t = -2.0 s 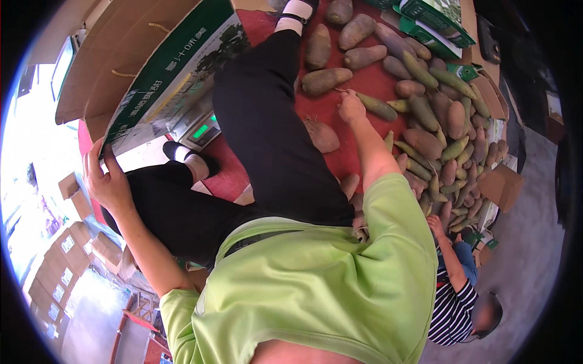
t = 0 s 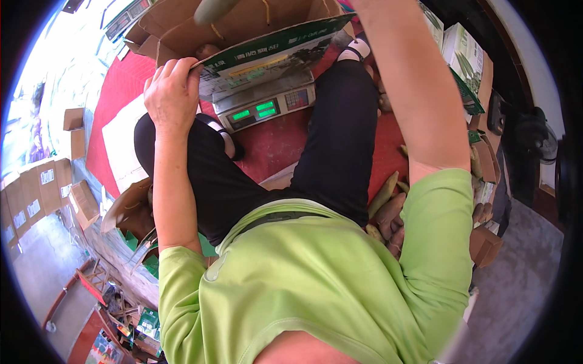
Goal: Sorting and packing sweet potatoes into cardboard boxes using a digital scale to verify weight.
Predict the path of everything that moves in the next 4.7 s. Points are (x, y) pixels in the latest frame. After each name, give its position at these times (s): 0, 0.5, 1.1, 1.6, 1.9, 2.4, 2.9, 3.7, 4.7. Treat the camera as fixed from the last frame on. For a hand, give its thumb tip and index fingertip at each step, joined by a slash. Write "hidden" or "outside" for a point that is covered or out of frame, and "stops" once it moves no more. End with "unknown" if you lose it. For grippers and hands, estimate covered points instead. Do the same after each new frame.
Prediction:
large reddish sweet potato: (390, 205) (390, 205) (390, 205) (390, 205) (393, 196) (389, 200) (384, 184) outside (252, 34)
left hand: (196, 69)/(191, 64) (196, 68)/(189, 65) (183, 68)/(178, 61) (177, 66)/(174, 60) (174, 66)/(170, 61) (182, 65)/(179, 61) (190, 66)/(183, 63) (197, 67)/(189, 66) (179, 64)/(175, 61)

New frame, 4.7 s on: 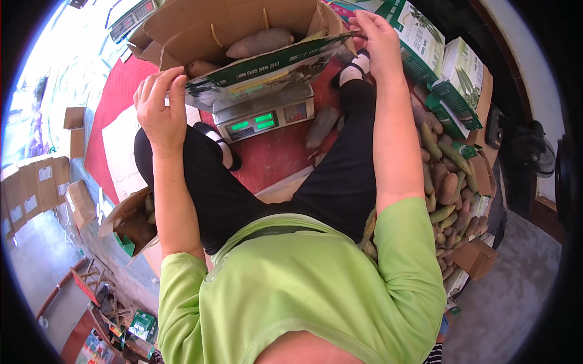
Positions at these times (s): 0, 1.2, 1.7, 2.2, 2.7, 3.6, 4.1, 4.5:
green and white printed cardboard box: (130, 223) (130, 223) (130, 223) (142, 220) (142, 219) (175, 262) (173, 266) (193, 285)
left hand: (183, 74)/(180, 70) (186, 72)/(183, 71) (167, 83)/(166, 78) (141, 189)/(140, 192) (186, 191)/(179, 185) (231, 285)/(227, 278) (230, 278)/(228, 273) (160, 195)/(160, 188)

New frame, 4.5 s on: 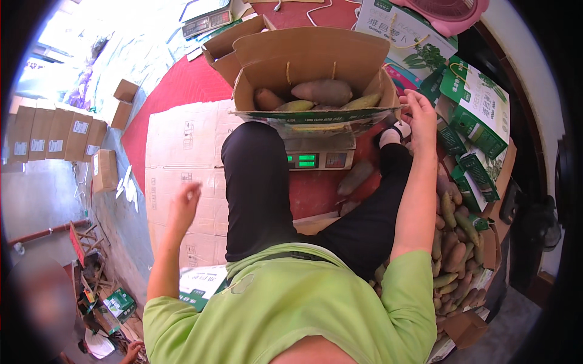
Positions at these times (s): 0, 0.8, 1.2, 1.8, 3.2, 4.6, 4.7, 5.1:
green and white cardboard box with rope handles: (316, 89) (313, 88) (298, 84) (184, 140) hidden hidden hidden (152, 229)
cardboard box with green taped side flaps: (475, 105) (475, 105) (475, 105) (475, 105) (475, 105) (481, 109) (484, 112) (487, 127)
left hand: (198, 195)/(200, 189) (283, 124)/(277, 123) (253, 122)/(250, 123) (145, 198)/(144, 198) (264, 129)/(271, 121) (302, 131)/(305, 127) (302, 131)/(305, 127) (298, 128)/(300, 124)
right hand: (411, 92)/(405, 91) (377, 50)/(380, 42) (351, 36)/(357, 34) (189, 86)/(192, 81) (356, 86)/(355, 85) (465, 129)/(469, 132) (469, 132)/(472, 135) (499, 153)/(499, 152)

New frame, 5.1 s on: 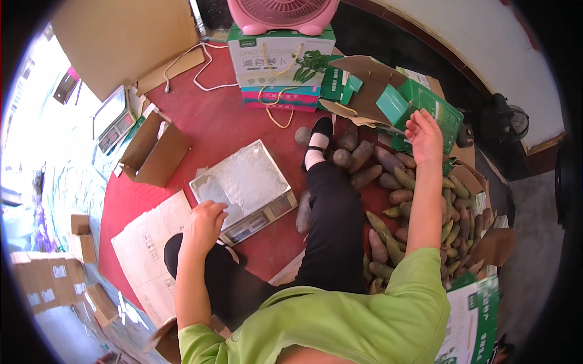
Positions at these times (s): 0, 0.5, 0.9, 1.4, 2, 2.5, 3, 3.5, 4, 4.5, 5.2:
cardboard box with green taped side flaps: (392, 100) (293, 129) (209, 157) (212, 165) (221, 165) stops
long green sweet potato: (378, 226) (378, 226) (378, 226) (378, 226) (378, 226) (353, 248) (346, 245) (366, 236) (370, 135) (209, 170) hidden
left hand: (224, 214)/(225, 209) (221, 226)/(205, 188) (187, 232)/(187, 224) (202, 217)/(198, 207) (193, 213)/(193, 209) (200, 216)/(200, 211) (203, 216)/(203, 211) (203, 216)/(204, 210) (209, 222)/(210, 214) (210, 221)/(210, 213) (208, 217)/(207, 210)
right hand: (417, 113)/(418, 111) (365, 123)/(353, 112) (300, 114)/(297, 120) (283, 137)/(282, 132) (360, 174)/(359, 169) (350, 239)/(357, 235) (349, 248)/(350, 241) (363, 241)/(369, 228) (385, 143)/(399, 118) (220, 174)/(212, 164) (360, 184)/(361, 180)

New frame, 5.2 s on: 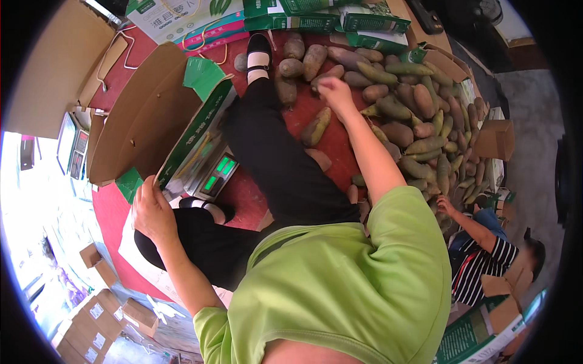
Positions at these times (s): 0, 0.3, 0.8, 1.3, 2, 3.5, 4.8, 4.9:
yellow-green sweet potato with dirt patches: (316, 126) (316, 126) (316, 123) (301, 122) stops
plump reddish sweet potato: hidden (378, 151) (378, 151) (378, 151) (373, 144) (174, 131) hidden hidden
right hand: (318, 87)/(319, 84) (319, 130)/(332, 126) (308, 129)/(326, 127) (300, 135)/(308, 127) (375, 157)/(382, 141) (186, 125)/(164, 118) (363, 170)/(377, 158) (362, 169)/(377, 156)

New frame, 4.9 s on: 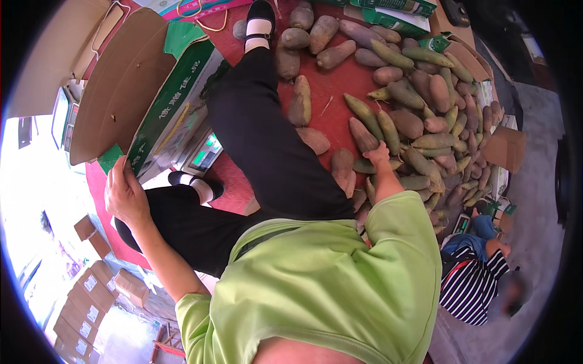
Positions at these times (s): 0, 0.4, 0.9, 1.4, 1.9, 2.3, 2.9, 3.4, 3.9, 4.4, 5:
slender reddish-brown sweet potato: (363, 136) (357, 129) (350, 132) (365, 134) outside (157, 94) (163, 102) stops
short dark green sweet potato: (368, 166) (368, 166) (368, 166) (368, 166) (368, 166) (368, 166) (368, 166) (368, 166) (381, 163) (375, 166) (266, 72)
left hand: (124, 165)/(123, 157) (123, 167)/(121, 159) (127, 168)/(124, 159) (135, 172)/(131, 162) (137, 171)/(135, 169) (139, 170)/(138, 171) (131, 166)/(130, 161) (125, 162)/(124, 157) (121, 165)/(120, 160) (126, 165)/(125, 158) (137, 168)/(132, 165)
right hand: (363, 153)/(381, 141) (353, 144)/(367, 127) (344, 130)/(349, 119) (364, 127)/(365, 116) outside (139, 105)/(128, 84) (221, 15)/outside (368, 143)/(371, 137) (365, 166)/(362, 157) (368, 167)/(367, 153) (330, 71)/(343, 39)

